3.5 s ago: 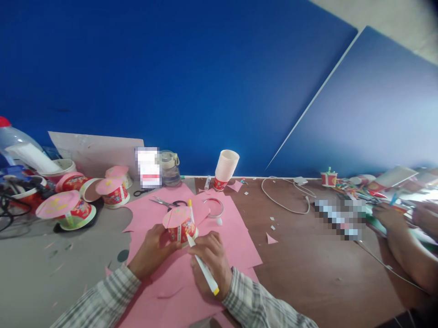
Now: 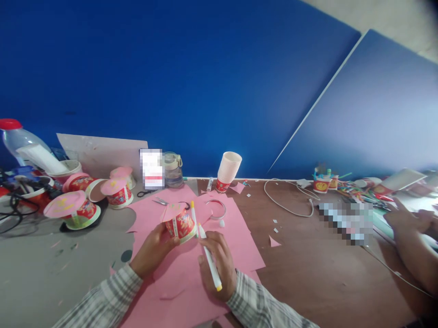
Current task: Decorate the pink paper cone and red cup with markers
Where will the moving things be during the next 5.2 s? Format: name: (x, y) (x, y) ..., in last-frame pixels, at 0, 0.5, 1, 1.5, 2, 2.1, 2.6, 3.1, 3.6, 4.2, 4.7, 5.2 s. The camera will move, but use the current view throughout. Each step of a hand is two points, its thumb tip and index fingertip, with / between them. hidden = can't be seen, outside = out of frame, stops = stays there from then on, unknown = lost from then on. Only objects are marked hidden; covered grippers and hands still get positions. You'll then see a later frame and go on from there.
red paper cup with pink cone top: (179, 222) (177, 223) (176, 223) (184, 238) (191, 235) (190, 235) (184, 228) stops
white marker with yellow end: (210, 258) (211, 257) (217, 254) (217, 249) (209, 262) (208, 262) (218, 265) (219, 258) (216, 262) (213, 260) stops
left hand: (181, 237)/(179, 223) (180, 235)/(175, 221) (179, 235)/(176, 220) (176, 253)/(184, 228) (178, 242)/(188, 226) (179, 249)/(191, 228) (185, 254)/(187, 225) stops
right hand: (201, 257)/(199, 242) (203, 255)/(201, 241) (205, 254)/(204, 236) (203, 250)/(208, 232) (200, 259)/(195, 260) (198, 261)/(194, 261) (202, 265)/(201, 247) (210, 257)/(205, 244) (205, 258)/(200, 245) (203, 258)/(198, 246) (207, 258)/(202, 245) (204, 255)/(200, 243)

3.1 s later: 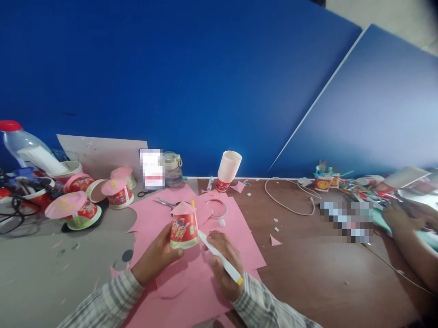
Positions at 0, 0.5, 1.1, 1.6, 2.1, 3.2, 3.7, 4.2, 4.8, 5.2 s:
white marker with yellow end: (220, 257) (216, 261) (213, 259) (217, 259) (215, 257) (212, 261) (210, 264) (210, 267) (210, 275) (209, 273)
right hand: (211, 256)/(206, 243) (205, 257)/(201, 245) (204, 257)/(198, 245) (207, 257)/(203, 244) (204, 254)/(200, 242) (203, 257)/(198, 245) (199, 261)/(195, 247) (198, 263)/(194, 251) (198, 272)/(194, 258) (197, 269)/(193, 257)

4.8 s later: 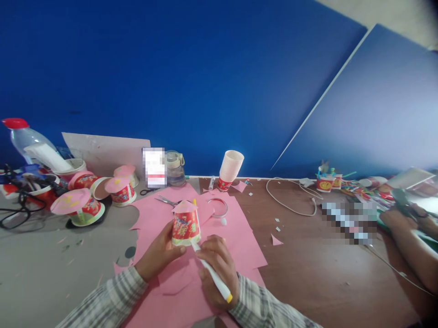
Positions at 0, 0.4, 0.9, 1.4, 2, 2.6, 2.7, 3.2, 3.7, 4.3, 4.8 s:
white marker with yellow end: (211, 272) (211, 270) (210, 267) (209, 266) (207, 267) (213, 266) (212, 265) (209, 266) (207, 271) (216, 262) (227, 241)
right hand: (200, 269)/(195, 255) (199, 266)/(195, 253) (198, 263)/(194, 251) (198, 261)/(193, 251) (196, 263)/(190, 252) (202, 261)/(197, 248) (201, 261)/(196, 248) (199, 261)/(194, 250) (196, 266)/(191, 256) (205, 259)/(202, 245) (218, 237)/(215, 223)

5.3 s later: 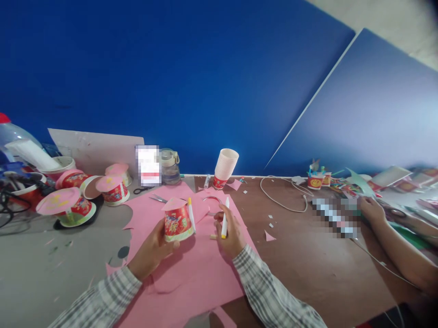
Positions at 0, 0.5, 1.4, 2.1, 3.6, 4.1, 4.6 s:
white marker with yellow end: (225, 218) (219, 224) (220, 225) (225, 229) (218, 246) (217, 254) (229, 230)
left hand: (181, 242)/(178, 218) (181, 242)/(178, 219) (180, 241)/(172, 215) (164, 249)/(166, 245) (198, 262)/(200, 263) (194, 267)/(197, 268) (189, 269)/(188, 244)
right hand: (217, 223)/(218, 206) (211, 229)/(209, 214) (212, 228)/(209, 214) (214, 233)/(216, 216) (215, 232)/(206, 250) (211, 236)/(202, 257) (225, 220)/(215, 230)

